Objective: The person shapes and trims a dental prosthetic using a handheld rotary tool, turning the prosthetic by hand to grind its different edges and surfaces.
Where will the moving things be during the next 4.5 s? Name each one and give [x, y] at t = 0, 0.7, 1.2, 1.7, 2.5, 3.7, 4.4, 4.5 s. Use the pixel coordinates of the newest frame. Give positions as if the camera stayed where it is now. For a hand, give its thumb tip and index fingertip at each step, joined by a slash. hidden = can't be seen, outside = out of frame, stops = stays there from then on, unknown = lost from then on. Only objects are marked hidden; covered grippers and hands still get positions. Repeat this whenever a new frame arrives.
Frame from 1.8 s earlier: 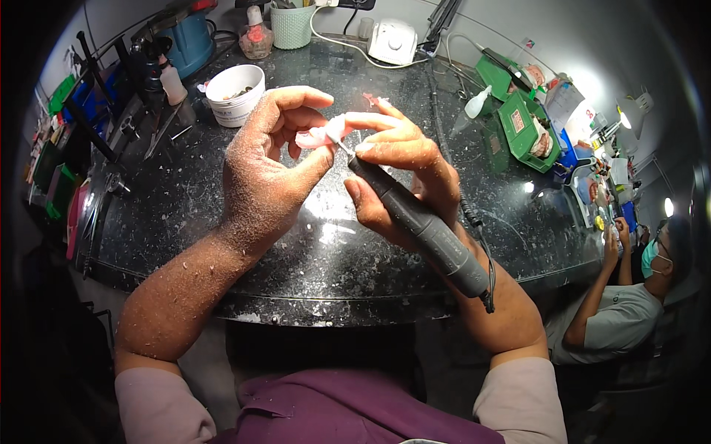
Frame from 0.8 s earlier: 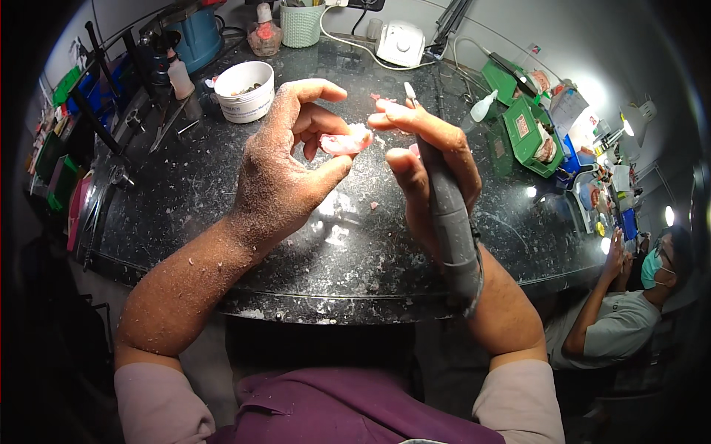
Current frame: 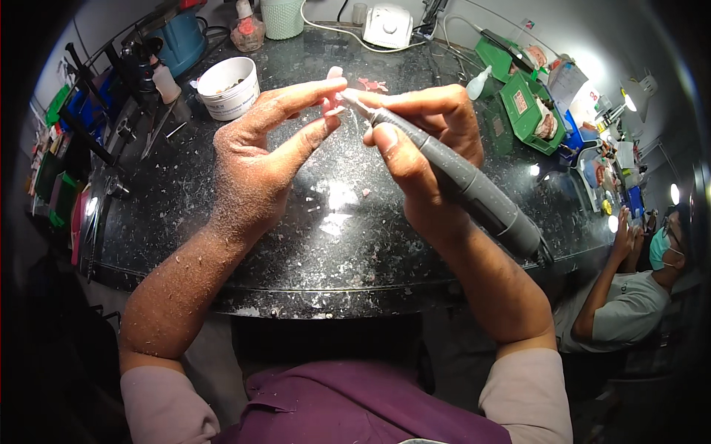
pink partial denture: [332, 93] [333, 94] [340, 114] [339, 116] [351, 113] [356, 117] [335, 114] [334, 114]
gray handheld rotary tool: [461, 181] [455, 185] [442, 202] [436, 203] [459, 180] [458, 164] [450, 194] [449, 194]
left hand: [333, 125]/[336, 88] [323, 128]/[334, 89] [336, 131]/[337, 97] [334, 132]/[329, 101] [334, 133]/[326, 99] [348, 148]/[343, 90] [331, 129]/[327, 107] [331, 129]/[327, 107]
right hand: [381, 131]/[397, 100] [363, 142]/[375, 118] [354, 147]/[372, 118] [358, 152]/[365, 123] [382, 102]/[403, 78] [371, 110]/[395, 78] [352, 134]/[390, 81] [353, 134]/[390, 82]

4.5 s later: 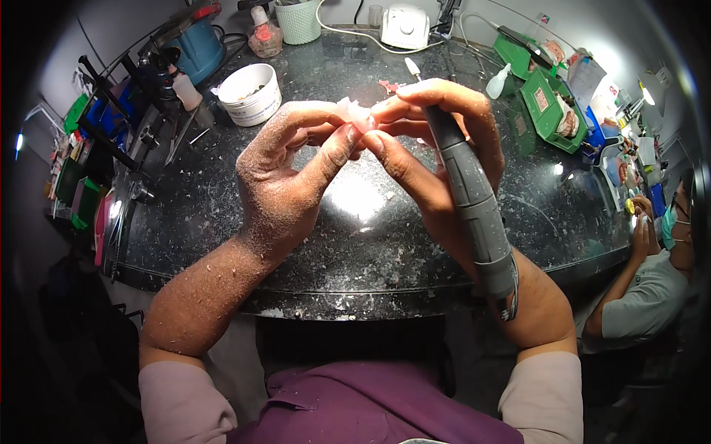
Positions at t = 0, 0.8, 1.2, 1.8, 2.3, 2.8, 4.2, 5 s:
pink partial denture: [355, 119] [359, 115] [359, 115] [359, 111] [373, 95] [358, 100] [360, 93] [365, 93]
gray handheld rotary tool: [471, 196] [483, 193] [483, 194] [476, 197] [447, 206] [446, 207] [438, 210] [434, 214]
left hand: [353, 134]/[349, 112] [366, 143]/[357, 109] [360, 141]/[350, 105] [350, 133]/[354, 103] [351, 132]/[360, 97] [353, 129]/[352, 108] [348, 134]/[347, 102] [348, 133]/[345, 96]
right hand: [375, 138]/[409, 85] [398, 123]/[425, 75] [394, 124]/[422, 75] [385, 130]/[422, 77] [380, 129]/[408, 104] [373, 152]/[389, 115] [365, 162]/[374, 125] [358, 165]/[376, 129]

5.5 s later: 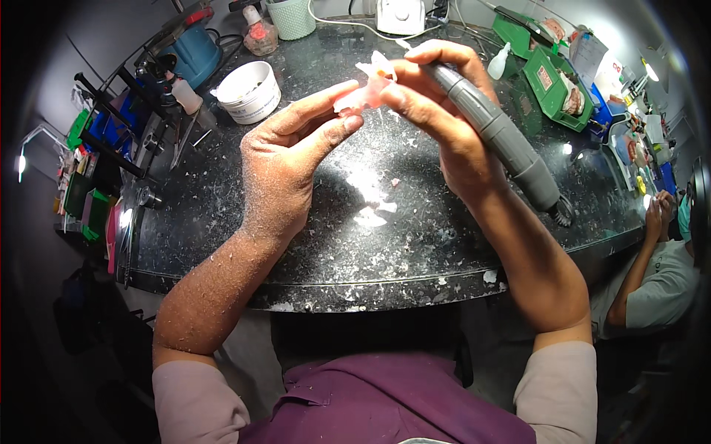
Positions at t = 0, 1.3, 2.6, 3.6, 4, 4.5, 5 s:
pink partial denture: [369, 89] [373, 84] [317, 117] [324, 126] stops
gray handheld rotary tool: [495, 132] [488, 131] [465, 191] [460, 200] stops
left hand: [352, 120]/[349, 83] [318, 85]/[335, 93] [340, 116]/[338, 75] [342, 128]/[328, 88] [345, 124]/[331, 90] [344, 125]/[329, 91] [345, 130]/[328, 97]
right hand: [399, 87]/[416, 55] [394, 88]/[406, 61] [386, 139]/[406, 109] [376, 157]/[402, 117] [381, 156]/[402, 119] [379, 157]/[402, 121] [374, 156]/[399, 122]

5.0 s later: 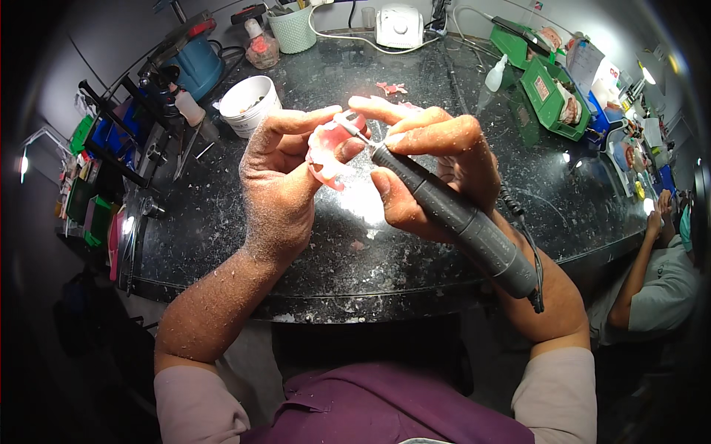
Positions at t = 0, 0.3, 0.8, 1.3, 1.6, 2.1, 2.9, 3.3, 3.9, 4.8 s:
gray handheld rotary tool: [455, 218] [454, 218] [458, 219] [459, 218] [454, 219] [451, 221] [448, 223] [446, 221] [445, 223] [440, 227]
left hand: [343, 147]/[327, 114] [341, 148]/[325, 113] [341, 145]/[327, 112] [343, 147]/[328, 111] [345, 150]/[327, 113] [342, 140]/[333, 108] [344, 156]/[328, 114] [344, 151]/[331, 111] [341, 148]/[331, 110] [347, 162]/[339, 113]
right hand: [372, 173]/[395, 140] [371, 174]/[394, 142] [373, 174]/[396, 138] [375, 173]/[398, 139] [371, 173]/[394, 144] [368, 180]/[389, 144] [365, 181]/[386, 154] [362, 184]/[382, 152] [361, 187]/[383, 151] [356, 186]/[375, 157]

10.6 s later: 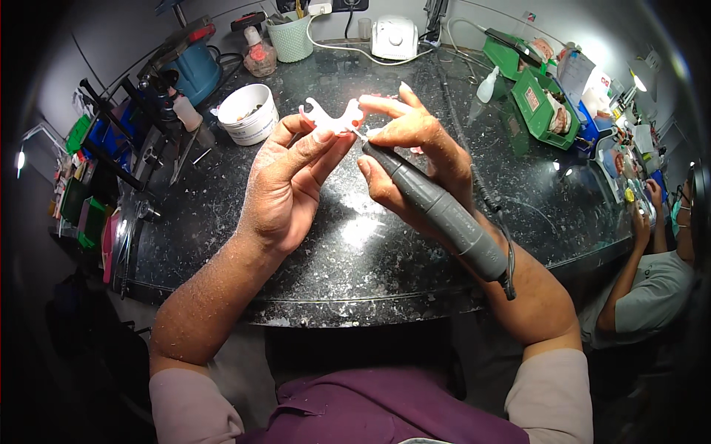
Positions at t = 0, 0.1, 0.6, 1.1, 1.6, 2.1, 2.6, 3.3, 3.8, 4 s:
pink partial denture: [332, 120] [332, 119] [331, 121] [334, 125] [371, 140] [356, 140] [348, 125] [347, 132] stops
gray handheld rotary tool: [437, 208] [436, 209] [438, 210] [444, 210] [476, 170] [508, 193] [427, 228] [434, 226] [439, 223] [440, 223]
left hand: [317, 131]/[315, 119] [315, 131]/[315, 117] [314, 135]/[318, 117] [320, 141]/[311, 129] [365, 173]/[350, 146] [343, 147]/[334, 115] [333, 151]/[315, 139] [330, 147]/[315, 121] [333, 150]/[318, 121] [338, 153]/[320, 127]
right hand: [365, 160]/[378, 138] [365, 162]/[378, 138] [372, 160]/[383, 137] [378, 154]/[392, 129] [380, 130]/[396, 100] [406, 128]/[408, 102] [358, 179]/[367, 155] stops

